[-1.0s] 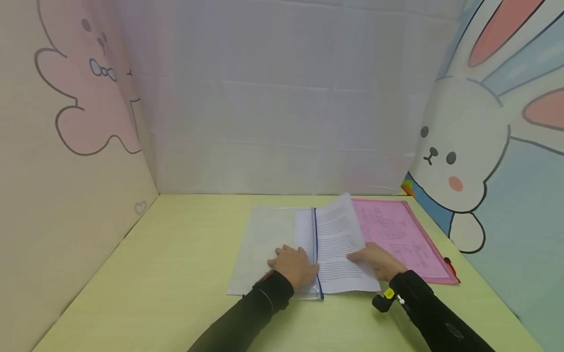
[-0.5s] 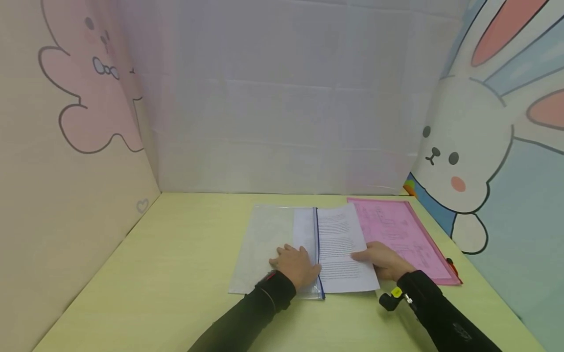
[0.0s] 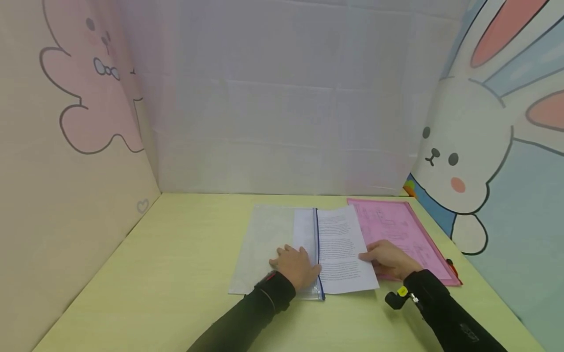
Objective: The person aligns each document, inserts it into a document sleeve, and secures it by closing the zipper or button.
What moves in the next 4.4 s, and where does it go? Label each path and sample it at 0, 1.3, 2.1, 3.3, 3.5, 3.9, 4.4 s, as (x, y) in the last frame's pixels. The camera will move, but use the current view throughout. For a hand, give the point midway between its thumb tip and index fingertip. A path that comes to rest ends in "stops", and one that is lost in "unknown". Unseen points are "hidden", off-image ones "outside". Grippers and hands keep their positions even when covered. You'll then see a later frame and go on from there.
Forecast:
white printed paper document: (331, 249) (318, 248) (308, 248) (302, 248) stops
right hand: (356, 256) (350, 256) (338, 257) (333, 256) stops

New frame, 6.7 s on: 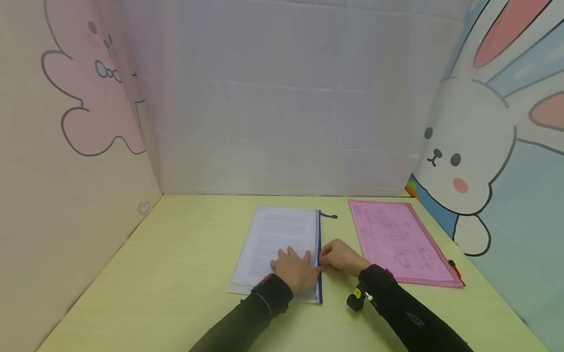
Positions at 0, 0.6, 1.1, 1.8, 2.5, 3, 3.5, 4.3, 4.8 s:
left hand: (314, 259) (308, 270) (302, 274) (296, 280) (294, 270) stops
right hand: (320, 262) (344, 244) (349, 236) (352, 240) (351, 247) (345, 248) (341, 252) (341, 252) (337, 256)

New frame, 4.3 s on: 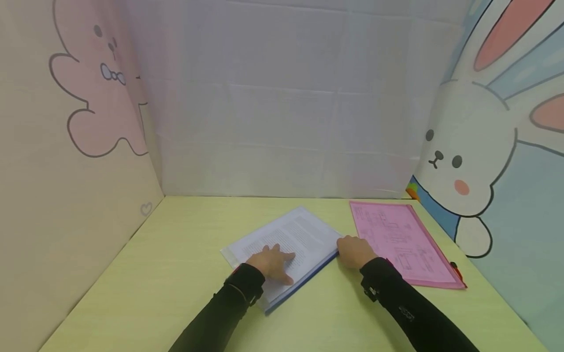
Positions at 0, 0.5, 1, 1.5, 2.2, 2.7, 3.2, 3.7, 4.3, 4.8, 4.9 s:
right hand: (343, 253) (339, 257) (338, 258) (338, 258) (332, 263) (330, 263) (329, 264) (326, 268) (324, 269) stops

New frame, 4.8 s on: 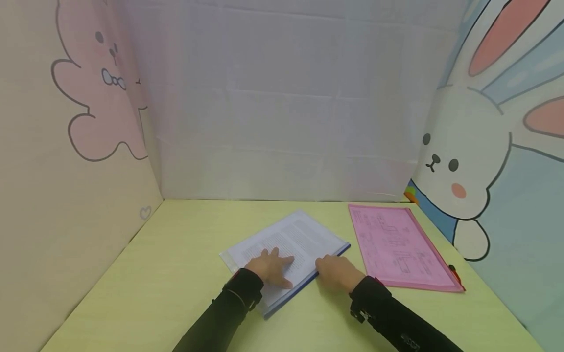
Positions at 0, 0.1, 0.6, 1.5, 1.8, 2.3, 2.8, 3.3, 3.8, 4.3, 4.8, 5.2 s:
right hand: (320, 274) (320, 275) (319, 275) (313, 282) (313, 282) (309, 286) (308, 288) (312, 281) (320, 268) (319, 260) (319, 263) (320, 268)

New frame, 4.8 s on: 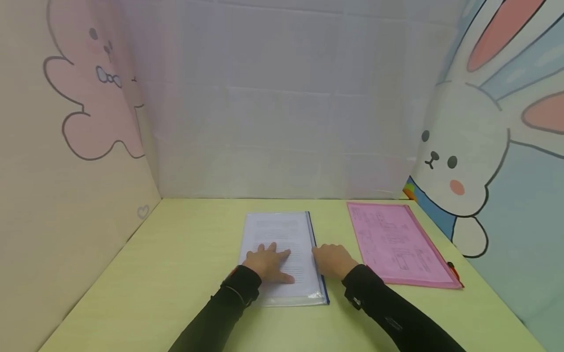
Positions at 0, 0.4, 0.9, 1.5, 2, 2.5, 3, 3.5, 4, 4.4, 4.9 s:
right hand: (318, 262) (319, 267) (320, 270) (320, 273) (320, 274) (321, 275) (321, 278) (321, 279) (321, 280) (323, 284) (324, 287)

